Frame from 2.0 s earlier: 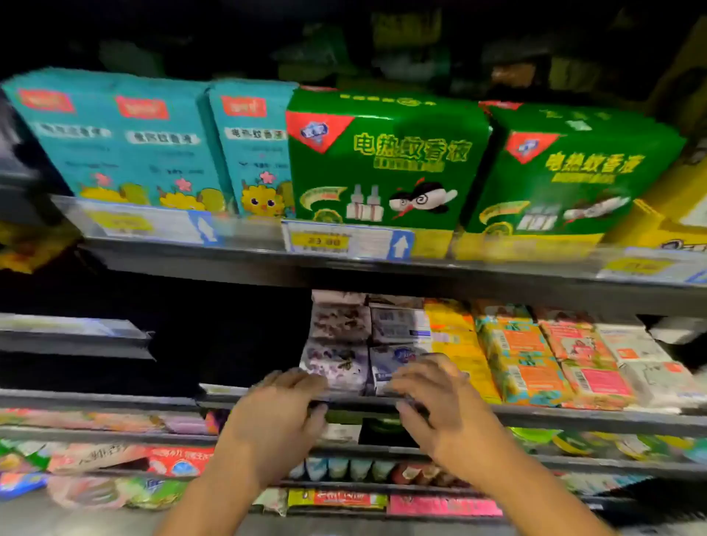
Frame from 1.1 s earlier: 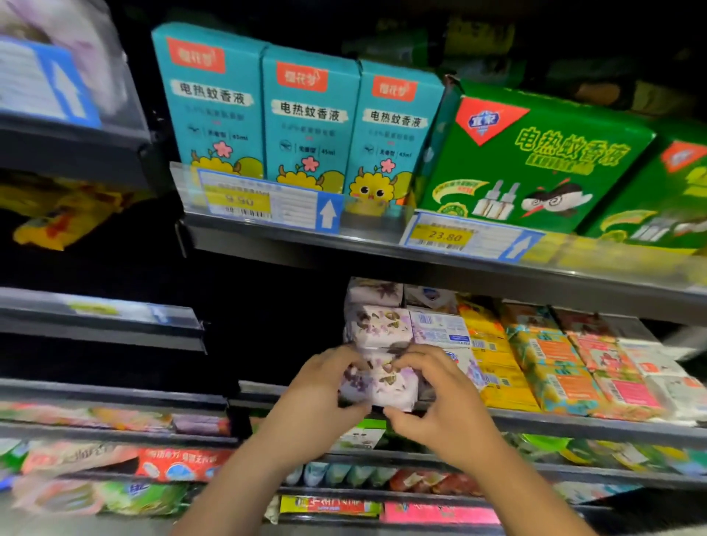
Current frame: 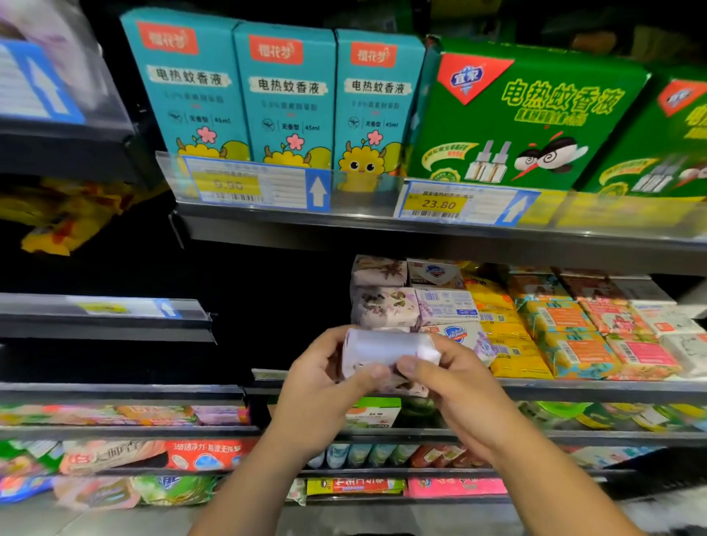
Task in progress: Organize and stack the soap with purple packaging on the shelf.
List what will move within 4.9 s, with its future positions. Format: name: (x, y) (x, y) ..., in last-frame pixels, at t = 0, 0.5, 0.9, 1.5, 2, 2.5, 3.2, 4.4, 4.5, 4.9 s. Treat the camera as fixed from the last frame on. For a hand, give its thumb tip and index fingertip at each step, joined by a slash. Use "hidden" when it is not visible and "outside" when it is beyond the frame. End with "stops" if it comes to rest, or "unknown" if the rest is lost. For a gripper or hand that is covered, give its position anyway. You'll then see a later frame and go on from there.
purple floral soap bar: (389, 358) (385, 350) (387, 364) (391, 367) (389, 363) (389, 363) (376, 371) (313, 327) (305, 335) (320, 352)
left hand: (395, 366)/(373, 331) (368, 368)/(358, 319) (368, 357)/(350, 314) (377, 369)/(357, 320) (374, 386)/(362, 341) (383, 388)/(345, 325) (358, 352)/(345, 348) (317, 349)/(304, 298) (305, 354)/(304, 305) (317, 362)/(319, 320)
right hand: (392, 361)/(386, 338) (401, 387)/(384, 328) (394, 341)/(392, 323) (401, 356)/(396, 323) (391, 408)/(385, 350) (390, 401)/(403, 335) (389, 369)/(389, 365) (396, 322)/(396, 300) (394, 325)/(394, 293) (389, 326)/(396, 285)

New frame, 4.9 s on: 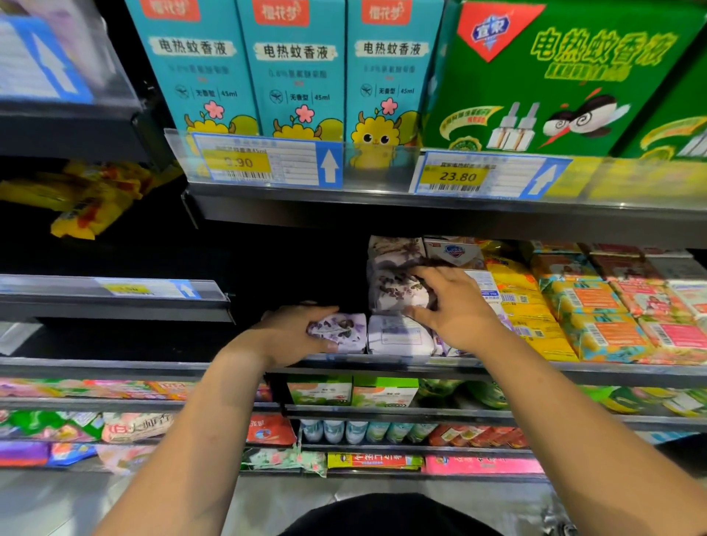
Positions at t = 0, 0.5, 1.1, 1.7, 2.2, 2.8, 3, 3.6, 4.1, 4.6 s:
purple floral soap bar: (337, 333) (344, 333) (344, 332) (318, 329) stops
purple floral soap bar: (400, 293) (401, 294) (415, 304) (407, 351) (408, 340) (408, 339) (422, 348) (416, 334) (404, 335) (404, 329)
left hand: (334, 342)/(335, 302) (355, 332)/(356, 308) (361, 338)/(353, 285) (394, 348)/(390, 308) (389, 320)/(381, 293) (400, 331)/(381, 296) (413, 375)/(400, 307) (401, 348)/(388, 289) (386, 334)/(365, 279) (380, 345)/(375, 315)
right hand: (406, 307)/(413, 266) (406, 316)/(416, 267) (411, 319)/(431, 282) (428, 333)/(425, 307) (430, 345)/(420, 318) (423, 331)/(415, 316) (440, 316)/(439, 310) (440, 314)/(434, 303) (423, 325)/(424, 299) (407, 350)/(407, 320)

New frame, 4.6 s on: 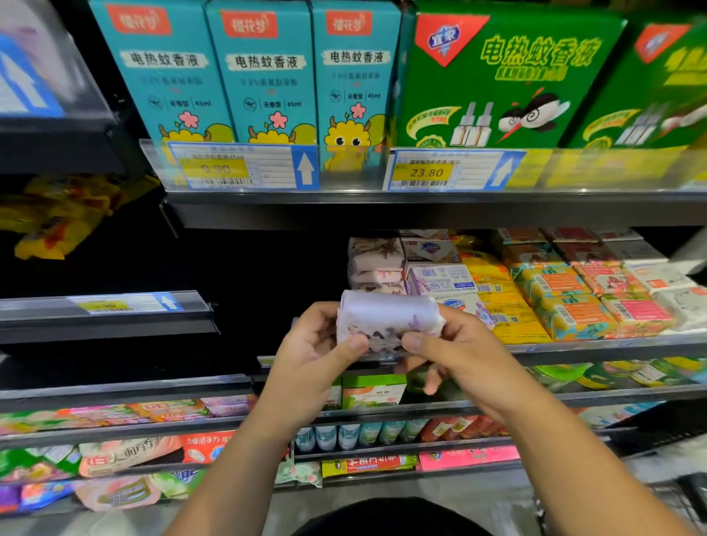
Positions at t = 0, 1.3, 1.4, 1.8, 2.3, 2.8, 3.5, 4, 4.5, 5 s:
purple floral soap bar: (388, 322) (382, 323) (378, 325) (368, 343) (364, 324) (341, 296) (331, 300) stops
left hand: (366, 339)/(359, 312) (370, 364)/(332, 294) (359, 350)/(326, 294) (344, 324)/(342, 313) (373, 340)/(347, 292) (350, 317)/(327, 263) (333, 306)/(321, 276) (358, 306)/(329, 295) (363, 302)/(331, 293) (359, 307)/(327, 276)
right hand: (392, 342)/(390, 314) (401, 348)/(404, 284) (396, 344)/(396, 290) (391, 322)/(385, 327) (386, 308)/(384, 291) (382, 294)/(375, 267) (411, 296)/(417, 265) (391, 277)/(416, 290) (385, 287)/(396, 249) (381, 282)/(386, 245)

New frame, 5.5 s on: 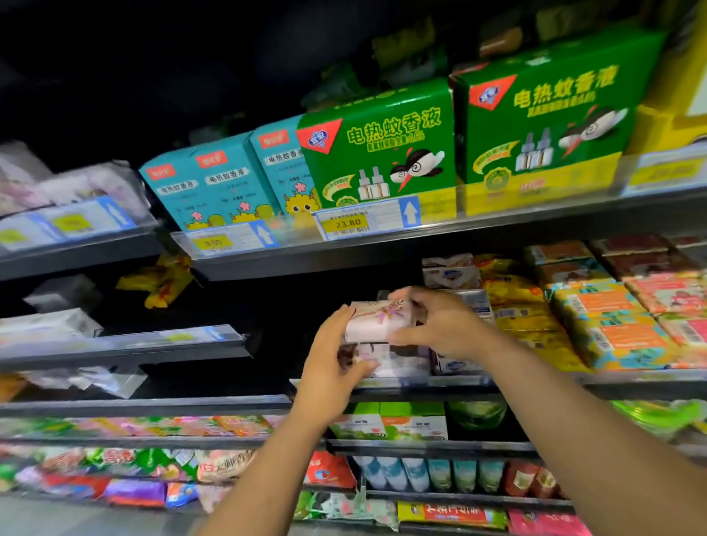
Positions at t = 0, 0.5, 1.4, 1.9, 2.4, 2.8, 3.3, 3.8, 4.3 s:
pale pink-purple floral soap bar: (379, 322) (374, 350) (355, 354) (367, 363) (361, 353) (353, 364) (350, 350) stops
left hand: (373, 356)/(354, 306) (362, 346)/(349, 323) (352, 383)/(338, 327) (364, 408)/(351, 338) (355, 373)/(328, 324) (342, 377)/(325, 340) (336, 369)/(329, 332) (348, 381)/(321, 325) (351, 396)/(311, 330)
right hand: (386, 344)/(385, 305) (384, 338)/(384, 313) (378, 329)/(360, 325) (382, 326)/(370, 329) (376, 340)/(367, 318) (371, 354)/(356, 341) (370, 385)/(361, 330) (359, 396)/(363, 315) (362, 369)/(370, 297)

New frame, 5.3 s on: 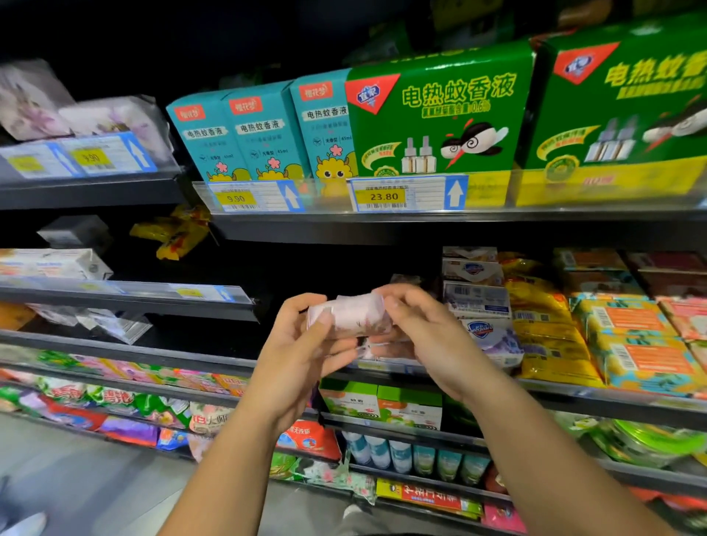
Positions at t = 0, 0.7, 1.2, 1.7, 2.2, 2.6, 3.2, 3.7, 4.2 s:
pale pink-purple floral soap bar: (349, 316) (379, 316) (357, 275) (363, 285) stops
pale pink-purple floral soap bar: (410, 281) (410, 281) (410, 281) (410, 281) (410, 281) (409, 278) (410, 282) (428, 314) (438, 360)
left hand: (331, 316)/(333, 304) (380, 339)/(374, 285) (354, 294)/(352, 261) (367, 300)/(367, 281) (381, 320)/(371, 292) (382, 319)/(370, 293) (387, 322)/(367, 291) (385, 326)/(370, 285) (416, 376)/(424, 335)
right hand: (382, 302)/(370, 298) (387, 317)/(385, 284) (432, 301)/(446, 267) (430, 305)/(445, 267) (424, 306)/(419, 265) (417, 315)/(416, 279) (413, 293)/(409, 267) (420, 304)/(435, 286) (438, 327)/(436, 329)

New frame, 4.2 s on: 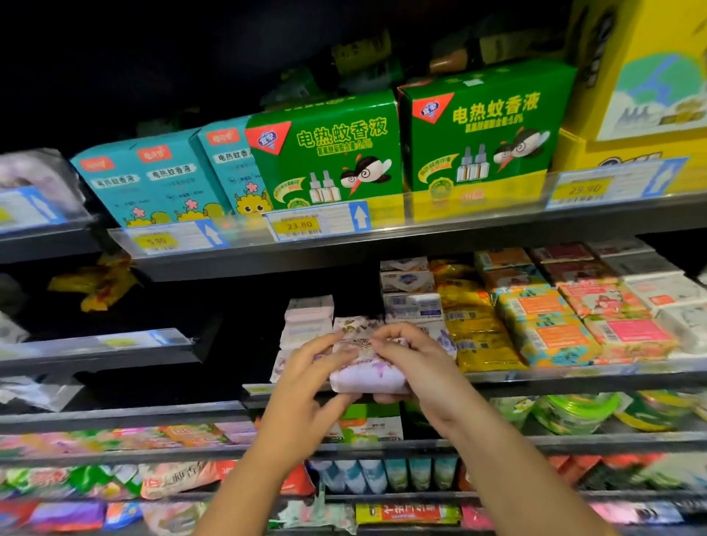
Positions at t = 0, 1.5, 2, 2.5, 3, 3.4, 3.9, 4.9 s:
pale pink-purple floral soap bar: (368, 368) (343, 362) (347, 365) (329, 367) (310, 355) (331, 358) (302, 360) (326, 354)
left hand: (358, 388)/(359, 347) (338, 392)/(330, 341) (343, 407)/(327, 337) (311, 352)/(318, 356) (307, 366)/(291, 339) (325, 408)/(303, 338) (295, 377)/(292, 342) (329, 370)/(298, 331)
right hand: (372, 338)/(370, 340) (367, 355)/(353, 333) (366, 341)/(353, 330) (339, 351)/(333, 341) (326, 380)/(321, 338) (353, 334)/(340, 328) (331, 390)/(327, 344) (353, 350)/(360, 314)

